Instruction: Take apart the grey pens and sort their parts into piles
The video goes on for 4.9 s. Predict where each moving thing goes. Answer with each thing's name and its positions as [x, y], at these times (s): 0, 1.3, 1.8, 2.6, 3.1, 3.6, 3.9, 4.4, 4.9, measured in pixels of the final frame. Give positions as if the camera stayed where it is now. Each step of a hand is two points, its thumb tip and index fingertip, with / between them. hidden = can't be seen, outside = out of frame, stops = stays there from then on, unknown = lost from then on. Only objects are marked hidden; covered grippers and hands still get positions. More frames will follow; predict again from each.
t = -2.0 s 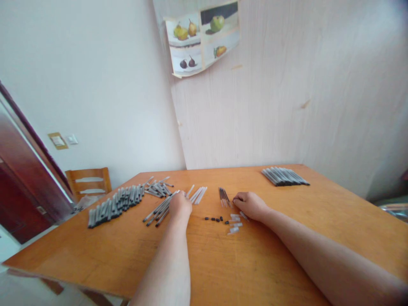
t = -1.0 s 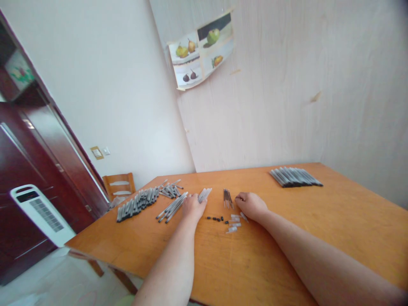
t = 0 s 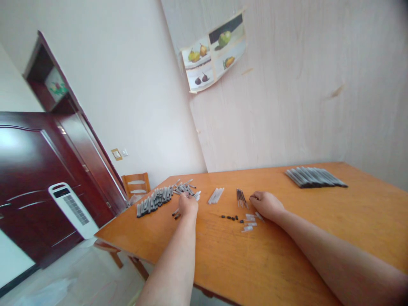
grey pen: [189, 201] [210, 196] [225, 209] [228, 208] stops
clear pen cap: hidden [210, 186] [231, 194] hidden hidden hidden hidden [236, 194] [257, 174]
left hand: [193, 196]/[190, 193] [211, 192]/[212, 194] [230, 196]/[234, 201] [233, 194]/[238, 202] [234, 194]/[238, 203] [235, 195]/[239, 203] [235, 196]/[238, 204] [237, 199]/[238, 201] [237, 200]/[240, 202]
right hand: [252, 199]/[253, 204] [251, 194]/[251, 199] [229, 191]/[229, 201] [233, 190]/[233, 200] [233, 191]/[234, 201] [234, 190]/[235, 202] [233, 191]/[235, 202] [235, 188]/[234, 198] [257, 172]/[253, 176]

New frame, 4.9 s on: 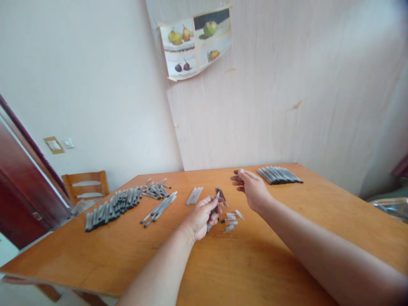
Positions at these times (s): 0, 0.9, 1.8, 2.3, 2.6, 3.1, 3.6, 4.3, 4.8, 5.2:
grey pen: [214, 210] [202, 207] [201, 202] [201, 200] [200, 196] [199, 191] stops
clear pen cap: [238, 173] [234, 204] [236, 210] hidden hidden hidden hidden hidden hidden hidden
small black pen tip: hidden hidden [206, 218] [210, 214] [212, 207] [213, 200] stops
left hand: [220, 200]/[222, 202] [205, 195]/[208, 195] [200, 194]/[202, 191] [199, 193]/[200, 190] [198, 192]/[197, 189] [205, 194]/[203, 191] stops
right hand: [239, 170]/[234, 174] [237, 206]/[235, 208] [238, 207]/[238, 212] [222, 208]/[225, 213] [213, 210]/[216, 217] [216, 203]/[218, 210] [214, 201]/[219, 207] [215, 205]/[217, 205] stops

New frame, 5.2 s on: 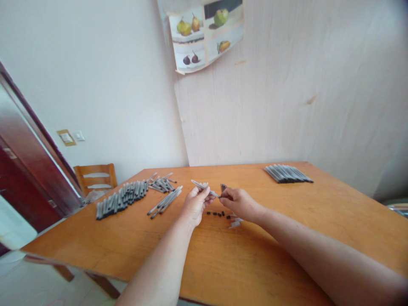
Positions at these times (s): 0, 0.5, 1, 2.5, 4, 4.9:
grey pen: [205, 188] [204, 189] [198, 189] [181, 188] hidden [189, 189]
black ink refill: hidden hidden hidden [220, 186] [233, 191] [229, 192]
small black pen tip: [220, 197] [220, 198] [223, 204] [225, 210] [225, 210] hidden
left hand: [211, 188]/[209, 187] [210, 187]/[209, 187] [203, 187]/[204, 188] [182, 183]/[182, 186] unknown
right hand: [222, 200]/[224, 203] [222, 201]/[225, 202] [226, 206]/[227, 206] [234, 193]/[235, 198] [239, 196]/[236, 198] [236, 194]/[230, 187]

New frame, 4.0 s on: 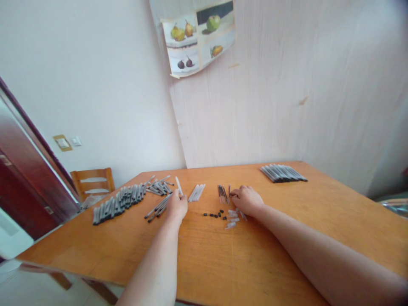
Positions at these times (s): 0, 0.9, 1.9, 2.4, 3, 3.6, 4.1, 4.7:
grey pen: hidden hidden hidden hidden hidden hidden [167, 198] [201, 196]
right hand: [236, 197]/[233, 199] [232, 195]/[226, 188] [234, 191]/[233, 184] [236, 192]/[234, 184] [236, 192]/[234, 186] [236, 192]/[234, 186] [236, 190]/[234, 185] [225, 185]/[221, 187]

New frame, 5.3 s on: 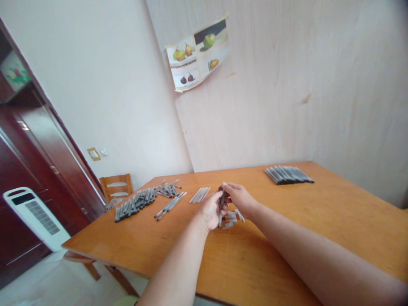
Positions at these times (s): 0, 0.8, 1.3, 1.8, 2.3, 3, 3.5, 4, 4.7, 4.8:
grey pen: [222, 205] [220, 205] [222, 205] [214, 212] [204, 208] [199, 205] [197, 205] [200, 200] [205, 190] [205, 191]
clear pen cap: [224, 189] [223, 188] [222, 188] [231, 185] [233, 207] [230, 215] [232, 214] hidden hidden hidden
small black pen tip: [220, 227] hidden hidden [214, 231] [208, 224] [205, 218] [204, 216] [209, 210] [218, 200] [217, 200]
left hand: [224, 192]/[227, 195] [224, 192]/[222, 201] [225, 192]/[226, 203] [212, 189]/[221, 195] [201, 189]/[209, 193] [194, 191]/[199, 193] [192, 192]/[196, 193] [197, 193]/[198, 190] [206, 192]/[206, 190] [207, 191]/[206, 190]
right hand: [221, 184]/[221, 194] [219, 186]/[220, 197] [222, 184]/[223, 194] [230, 183]/[229, 189] [234, 205]/[234, 207] [234, 214]/[232, 218] [233, 211]/[232, 213] [226, 205]/[225, 208] [218, 201]/[220, 208] [218, 200]/[221, 206]

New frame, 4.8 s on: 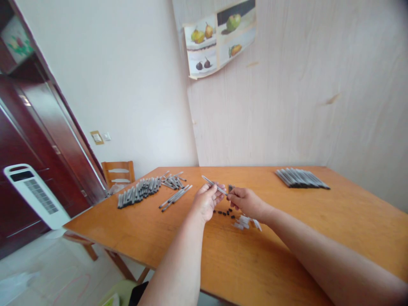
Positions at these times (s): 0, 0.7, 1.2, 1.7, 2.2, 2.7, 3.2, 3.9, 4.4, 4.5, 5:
grey pen: [215, 186] [213, 186] [214, 187] [213, 187] [214, 187] [211, 188] [204, 190] [212, 190] [192, 188] [188, 189] [195, 190]
black ink refill: hidden hidden hidden hidden hidden hidden hidden hidden [216, 191] [219, 192] [239, 190]
small black pen tip: [228, 196] [227, 194] [227, 195] [228, 194] [228, 196] [228, 196] [233, 210] [228, 211] stops
left hand: [217, 186]/[216, 185] [217, 184]/[216, 187] [218, 184]/[217, 187] [218, 184]/[217, 186] [218, 185]/[217, 186] [214, 184]/[215, 186] [208, 184]/[210, 187] [216, 186]/[217, 186] [195, 182]/[196, 186] [189, 183]/[192, 186] [192, 184]/[195, 187]
right hand: [228, 197]/[231, 204] [228, 194]/[231, 202] [229, 197]/[231, 199] [229, 196]/[230, 202] [228, 198]/[230, 200] [230, 199]/[231, 199] [237, 211]/[238, 212] [229, 198]/[231, 203] [234, 199]/[235, 202] [235, 199]/[236, 202] [244, 194]/[247, 198]

